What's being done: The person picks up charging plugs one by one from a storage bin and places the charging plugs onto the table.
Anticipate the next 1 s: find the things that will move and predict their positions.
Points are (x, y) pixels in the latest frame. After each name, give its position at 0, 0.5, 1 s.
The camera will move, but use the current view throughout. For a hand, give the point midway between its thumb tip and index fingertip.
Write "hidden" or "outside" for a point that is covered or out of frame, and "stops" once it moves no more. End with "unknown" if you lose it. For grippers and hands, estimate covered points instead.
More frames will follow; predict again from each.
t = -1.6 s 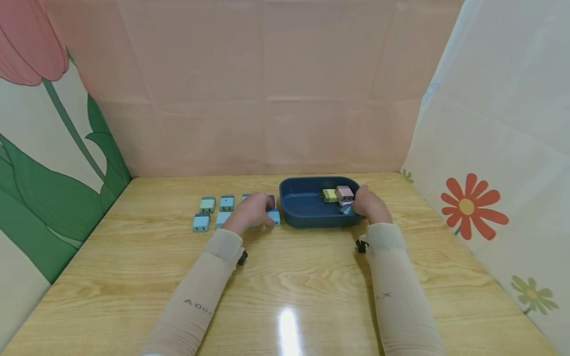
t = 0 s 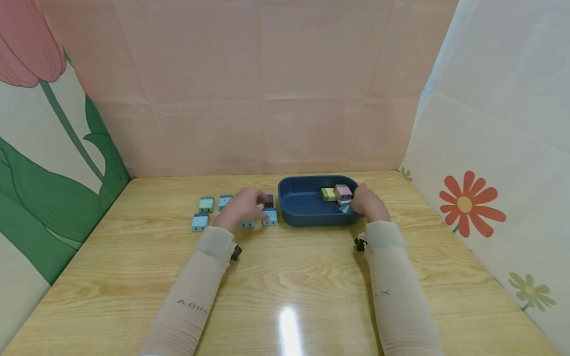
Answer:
left hand: (285, 210) (284, 203) (295, 196)

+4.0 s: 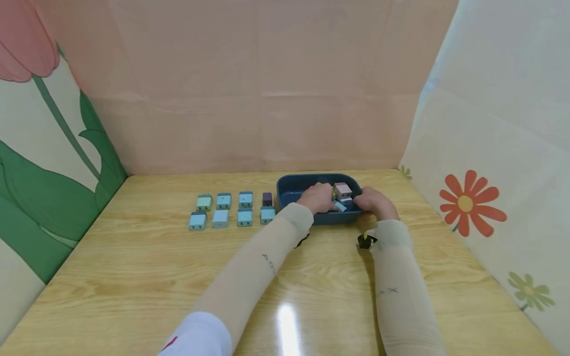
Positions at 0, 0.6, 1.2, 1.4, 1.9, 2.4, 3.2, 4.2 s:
light blue charging plug: (340, 206) (337, 207) (332, 205) (330, 204) (322, 201) (312, 198) (283, 195) (199, 210)
left hand: (351, 209) (353, 206) (347, 205) (346, 202) (337, 200) (327, 198) (299, 195) (216, 210)

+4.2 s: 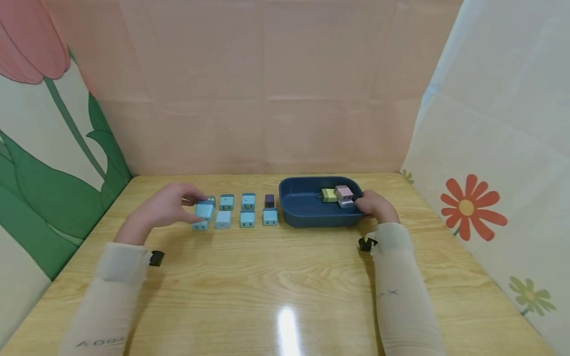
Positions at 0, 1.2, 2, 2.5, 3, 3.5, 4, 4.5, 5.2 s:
light blue charging plug: (204, 211) (191, 240) stops
left hand: (220, 210) (205, 241) (206, 244) (207, 244) (208, 243) (209, 242) (212, 235) (233, 226) (310, 218)

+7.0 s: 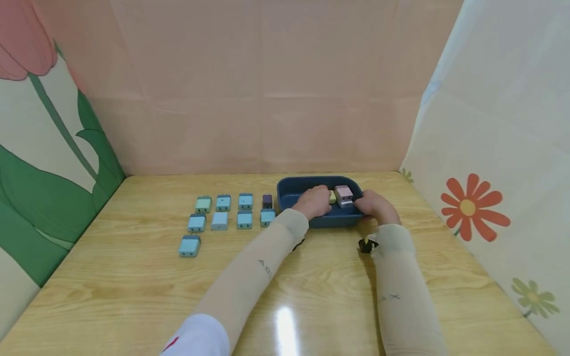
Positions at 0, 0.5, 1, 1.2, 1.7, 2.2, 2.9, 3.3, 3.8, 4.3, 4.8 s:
yellow charging plug: (332, 198) (331, 204) (326, 208) (326, 208) (325, 207) (324, 207) (323, 203) (320, 201) (313, 197) (306, 196) (294, 194)
left hand: (344, 205) (342, 204) (343, 206) (343, 207) (339, 206) (337, 206) (336, 204) (334, 201) (327, 197) (321, 194) (309, 194)

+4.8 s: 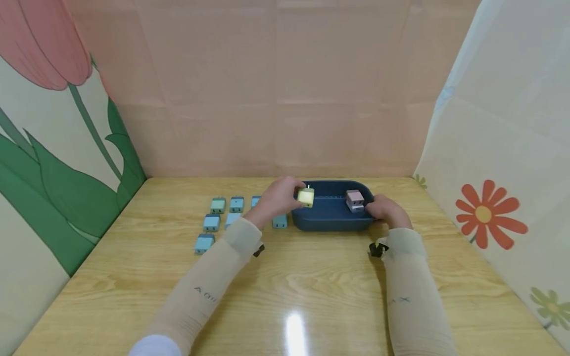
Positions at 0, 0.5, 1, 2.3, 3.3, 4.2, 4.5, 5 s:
yellow charging plug: (305, 197) (284, 202) (255, 208) (228, 228) (230, 241) stops
left hand: (320, 197) (299, 202) (269, 208) (242, 228) (244, 241) stops

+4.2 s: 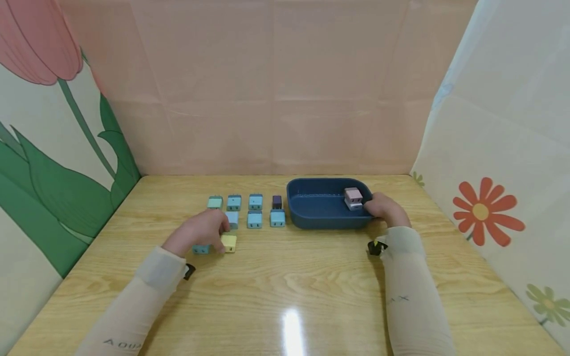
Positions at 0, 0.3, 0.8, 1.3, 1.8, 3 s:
left hand: (242, 242) (241, 243) (242, 243) (242, 242) (244, 236) (280, 222)

